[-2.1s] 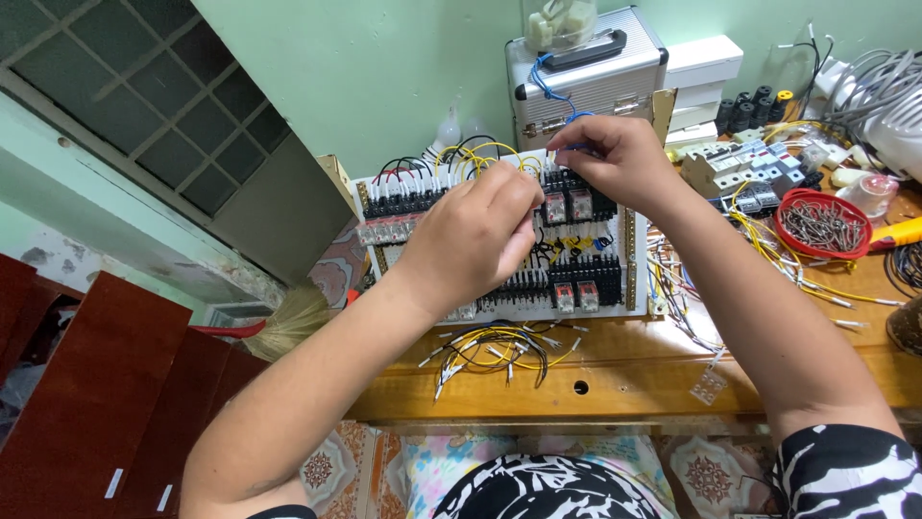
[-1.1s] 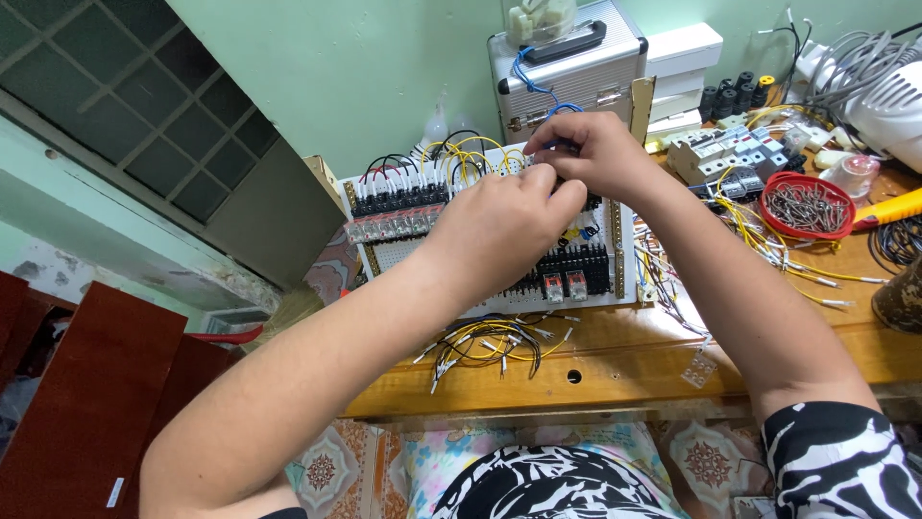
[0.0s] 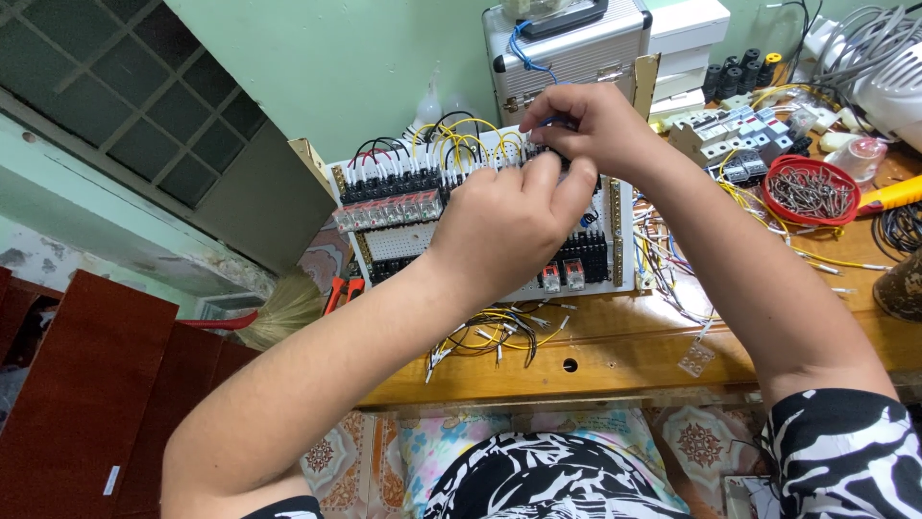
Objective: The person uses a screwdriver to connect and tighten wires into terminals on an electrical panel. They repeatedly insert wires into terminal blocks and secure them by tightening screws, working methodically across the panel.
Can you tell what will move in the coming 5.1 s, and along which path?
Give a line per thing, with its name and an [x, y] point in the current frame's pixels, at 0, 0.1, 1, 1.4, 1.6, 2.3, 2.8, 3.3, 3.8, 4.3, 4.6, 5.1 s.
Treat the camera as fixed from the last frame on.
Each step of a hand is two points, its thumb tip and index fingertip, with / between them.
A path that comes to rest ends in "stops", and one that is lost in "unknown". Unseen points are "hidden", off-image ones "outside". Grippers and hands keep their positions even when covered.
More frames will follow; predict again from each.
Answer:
orange and blue screwdriver: hidden hidden [489, 187] [507, 185] [508, 183] [544, 201] [541, 186] [540, 183] [537, 172] hidden hidden hidden
blue jumper wire: [562, 117] [559, 115] [539, 126] [559, 85] [561, 84] [561, 84] hidden hidden hidden hidden hidden hidden
left hand: [561, 187]/[572, 166] [585, 197]/[561, 186] [504, 190]/[482, 171] [526, 186]/[502, 177] [526, 182]/[502, 173] [539, 206]/[576, 190] [549, 202]/[550, 190] [532, 204]/[561, 181] [557, 194]/[557, 158] [566, 187]/[542, 171] [534, 197]/[556, 178] [523, 193]/[570, 179]

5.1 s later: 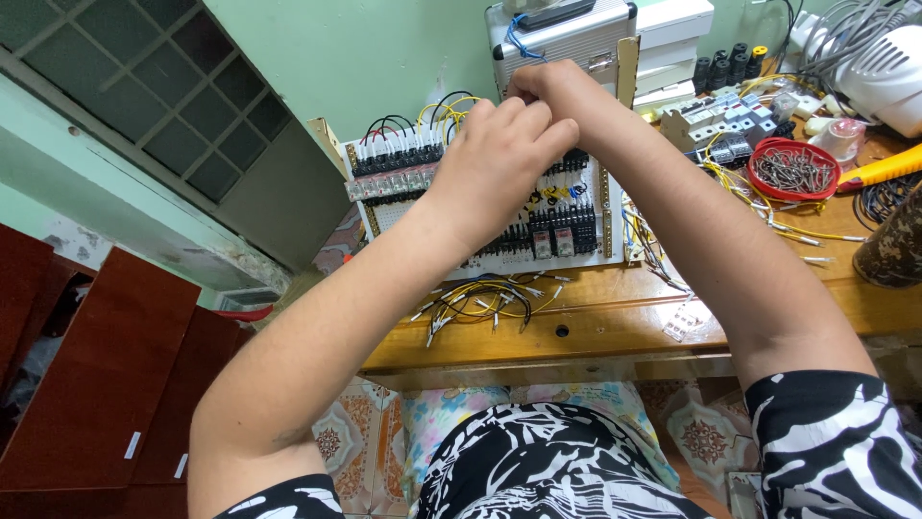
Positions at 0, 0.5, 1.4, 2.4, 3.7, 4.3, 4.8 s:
orange and blue screwdriver: hidden hidden [516, 63] [541, 131] hidden hidden hidden
blue jumper wire: hidden [538, 82] [553, 71] stops
left hand: [515, 158]/[556, 143] [521, 159]/[562, 132] [509, 88]/[515, 80] [528, 142]/[543, 123] [588, 168]/[640, 126] [524, 118]/[512, 112] [536, 133]/[524, 126]
right hand: [536, 119]/[523, 113] [560, 107]/[540, 106] [547, 127]/[546, 114] [553, 117]/[550, 110] [558, 113]/[555, 111] [547, 119]/[554, 111] [548, 126]/[553, 118]

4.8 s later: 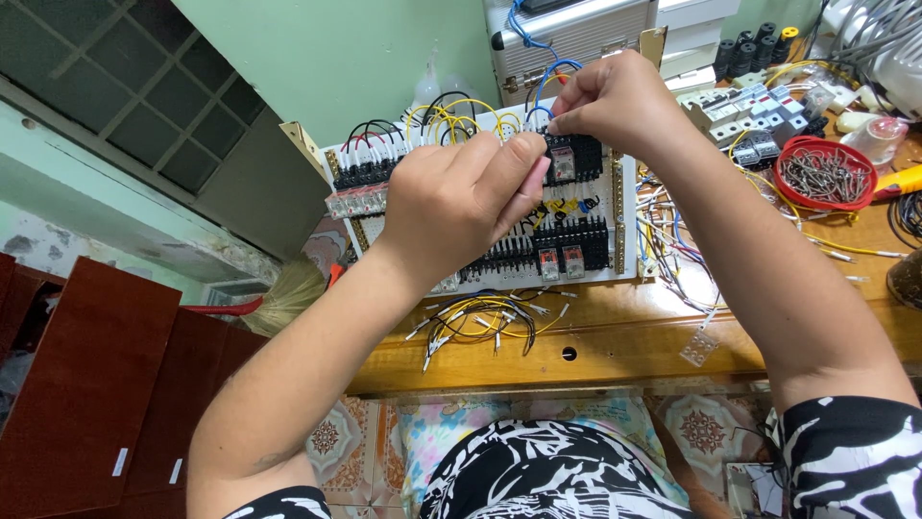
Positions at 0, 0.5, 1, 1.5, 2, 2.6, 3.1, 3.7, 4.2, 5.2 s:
orange and blue screwdriver: hidden hidden hidden hidden hidden hidden hidden hidden [536, 195] [509, 159]
left hand: [543, 159]/[528, 152] [569, 152]/[553, 146] [582, 187]/[607, 157] [567, 162]/[600, 140] [596, 168]/[601, 128] [571, 174]/[614, 164] [570, 189]/[624, 163] [555, 160]/[603, 136] [524, 228]/[531, 213] [506, 184]/[509, 167]
right hand: [551, 127]/[557, 118] [562, 123]/[559, 121] [571, 118]/[558, 119] [574, 111]/[564, 114] [566, 119]/[566, 123] [572, 116]/[556, 118] [571, 117]/[560, 118] [570, 106]/[560, 104] [538, 111]/[561, 113] [573, 130]/[673, 28]

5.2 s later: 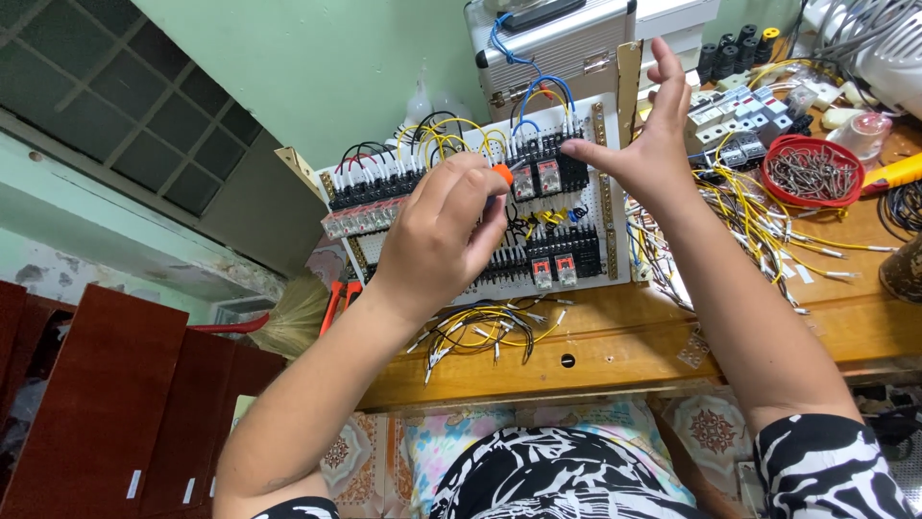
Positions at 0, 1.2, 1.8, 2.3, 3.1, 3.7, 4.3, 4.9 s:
orange and blue screwdriver: [500, 177] [526, 197] [423, 372] [490, 445] [527, 441] [523, 441] [529, 445] [531, 433]
black jumper wire: hidden hidden hidden hidden hidden [707, 238] [645, 151] hidden
left hand: [498, 201]/[500, 186] [532, 202]/[536, 208] [410, 392]/[423, 367] [473, 461]/[486, 435] [518, 459]/[525, 430] [514, 457]/[521, 428] [518, 458]/[524, 430] [520, 446]/[527, 422]
right hand: [564, 143]/[656, 41] [575, 156]/[644, 68] outside [703, 376]/[706, 369] [709, 220]/[705, 223] [700, 227]/[703, 233] [630, 158]/[621, 146] [539, 125]/[526, 138]

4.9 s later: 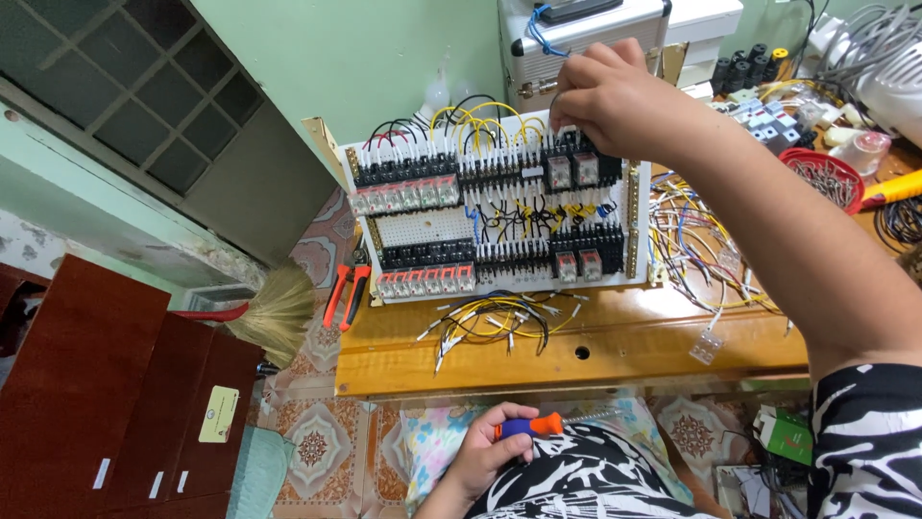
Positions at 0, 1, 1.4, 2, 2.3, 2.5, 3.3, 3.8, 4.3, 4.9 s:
right hand: [573, 114]/[558, 127] [584, 130]/[556, 131] [562, 119]/[554, 132] [567, 122]/[551, 126] [562, 113]/[550, 126] [563, 122]/[552, 130] [572, 115]/[555, 129] [569, 117]/[557, 127] [556, 117]/[560, 124] [556, 117]/[559, 123]

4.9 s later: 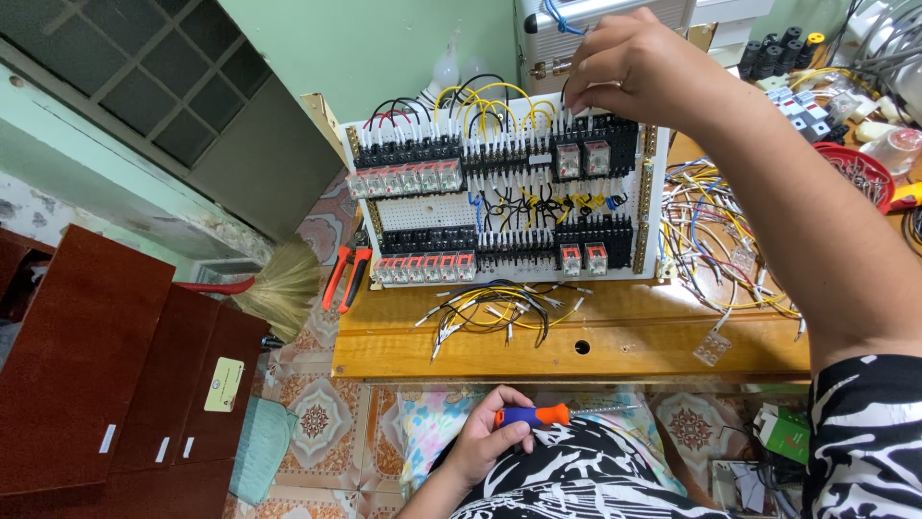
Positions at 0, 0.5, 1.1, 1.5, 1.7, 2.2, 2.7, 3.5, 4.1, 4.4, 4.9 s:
orange and blue screwdriver: [543, 415] [453, 311] [539, 161] [551, 174] [566, 201] [573, 145] [578, 144] [586, 142] [582, 154] [580, 159] hidden
left hand: [525, 425]/[526, 408] [439, 333]/[434, 302] [552, 186]/[536, 143] [564, 189]/[559, 156] [571, 204]/[591, 167] [566, 175]/[606, 145] [605, 180]/[605, 133] [580, 178]/[607, 138] [558, 183]/[591, 166] [552, 190]/[590, 169] [582, 173]/[612, 137]
right hand: [568, 101]/[571, 107] [569, 110]/[567, 113] [567, 108]/[560, 111] [564, 107]/[561, 109] [565, 107]/[561, 110] [568, 105]/[562, 109] [582, 102]/[574, 108] [579, 100]/[567, 106] [620, 92]/[611, 91] [614, 108]/[603, 105] [594, 109]/[593, 106]

